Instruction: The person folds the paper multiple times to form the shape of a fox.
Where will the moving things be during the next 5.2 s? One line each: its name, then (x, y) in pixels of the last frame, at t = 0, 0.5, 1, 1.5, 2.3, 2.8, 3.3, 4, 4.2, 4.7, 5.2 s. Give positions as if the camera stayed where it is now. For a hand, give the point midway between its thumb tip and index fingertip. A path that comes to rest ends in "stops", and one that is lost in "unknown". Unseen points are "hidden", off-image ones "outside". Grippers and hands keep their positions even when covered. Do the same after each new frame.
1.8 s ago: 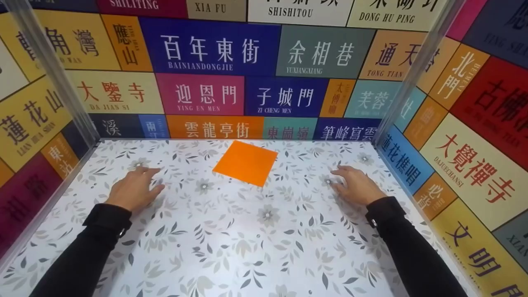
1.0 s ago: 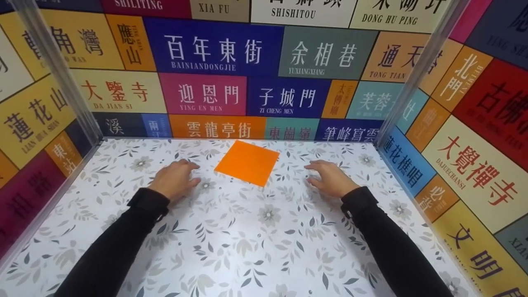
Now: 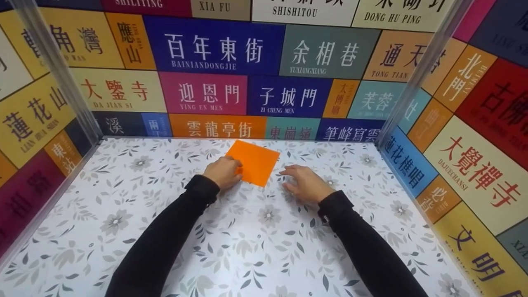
orange origami paper: (249, 163) (250, 164) (250, 171) (251, 181) (252, 192) (255, 202) (257, 208) (258, 210) (258, 212) stops
left hand: (246, 167) (249, 173) (248, 181) (248, 191) (249, 204) (252, 211) (251, 216) (249, 209) stops
right hand: (287, 175) (282, 179) (281, 182) (281, 187) (277, 192) (276, 194) (277, 201) (278, 205) (278, 207) (277, 211) (278, 219)

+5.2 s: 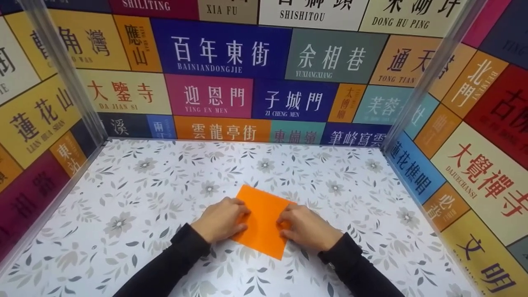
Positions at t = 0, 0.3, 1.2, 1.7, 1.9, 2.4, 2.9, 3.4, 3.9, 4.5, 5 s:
left hand: (254, 215) (254, 215) (247, 190) (248, 186) (248, 186) (250, 185) (252, 185) (252, 183) (253, 184) (261, 197) (265, 208)

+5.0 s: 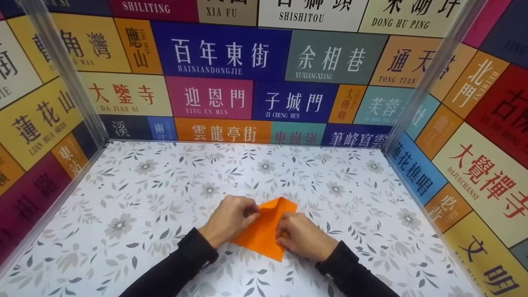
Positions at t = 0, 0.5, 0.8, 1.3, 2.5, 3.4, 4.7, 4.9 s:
left hand: (265, 209) (270, 219) (271, 222) (270, 224) (274, 239) (275, 244) (271, 238) (272, 239)
right hand: (281, 236) (282, 237) (284, 236) (285, 238) stops

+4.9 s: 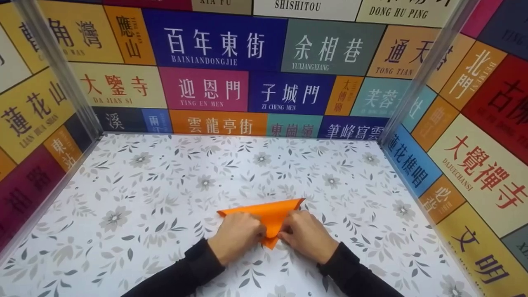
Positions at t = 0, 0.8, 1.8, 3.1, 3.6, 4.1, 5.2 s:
right hand: (283, 230) (280, 233) (280, 234) (279, 234) (279, 235) (281, 228) (271, 201)

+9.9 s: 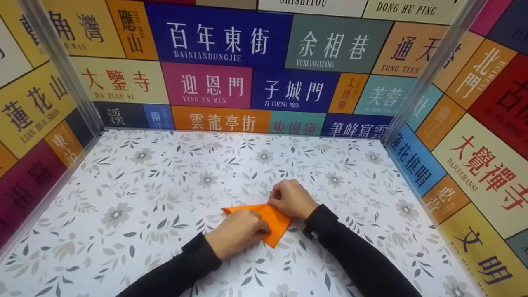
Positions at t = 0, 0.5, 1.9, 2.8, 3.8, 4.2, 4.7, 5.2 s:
right hand: (275, 198) (276, 198) (281, 196) (299, 195) (313, 194) (303, 193) (291, 212) (284, 218)

